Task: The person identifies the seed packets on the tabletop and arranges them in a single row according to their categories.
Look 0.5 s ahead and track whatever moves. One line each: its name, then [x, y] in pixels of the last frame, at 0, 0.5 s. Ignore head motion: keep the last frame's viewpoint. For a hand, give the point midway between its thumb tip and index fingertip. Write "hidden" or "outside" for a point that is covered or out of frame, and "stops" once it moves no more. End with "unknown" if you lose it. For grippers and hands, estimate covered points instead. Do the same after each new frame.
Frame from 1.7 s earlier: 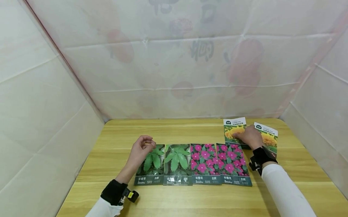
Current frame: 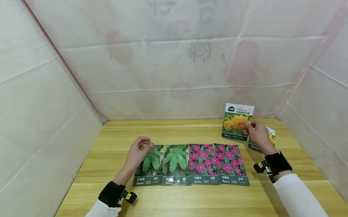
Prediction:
yellow sunflower seed packet: [237, 122] [229, 122]
right hand: [246, 125] [238, 126]

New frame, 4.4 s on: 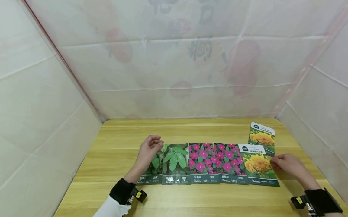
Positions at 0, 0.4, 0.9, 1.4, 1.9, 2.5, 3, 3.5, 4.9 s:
yellow sunflower seed packet: [262, 139] [262, 139] [262, 138] [262, 138] [262, 138] [261, 137] [262, 133] [265, 127] hidden
left hand: [159, 141] [155, 141] [152, 142] [151, 142] stops

